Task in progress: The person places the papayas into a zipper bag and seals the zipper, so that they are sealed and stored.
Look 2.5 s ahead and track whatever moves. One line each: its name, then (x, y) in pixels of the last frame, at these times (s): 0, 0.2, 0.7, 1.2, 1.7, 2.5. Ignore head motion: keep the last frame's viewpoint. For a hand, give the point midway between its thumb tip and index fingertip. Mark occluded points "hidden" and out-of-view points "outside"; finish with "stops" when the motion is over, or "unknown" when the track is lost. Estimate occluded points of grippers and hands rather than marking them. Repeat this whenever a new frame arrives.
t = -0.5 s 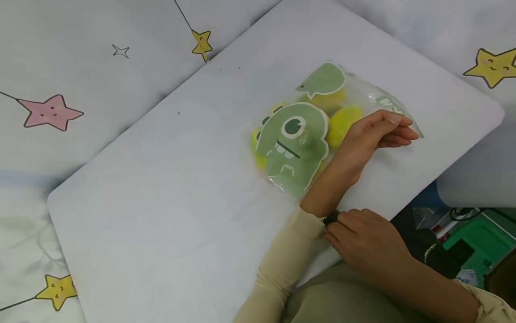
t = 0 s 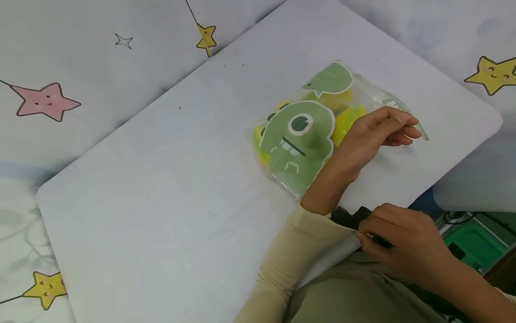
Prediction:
left hand: (414, 122) (427, 135) (434, 141) (418, 124) (428, 134) (406, 178)
right hand: (361, 241) (371, 236) (355, 232) (369, 221) (377, 230) (395, 224)

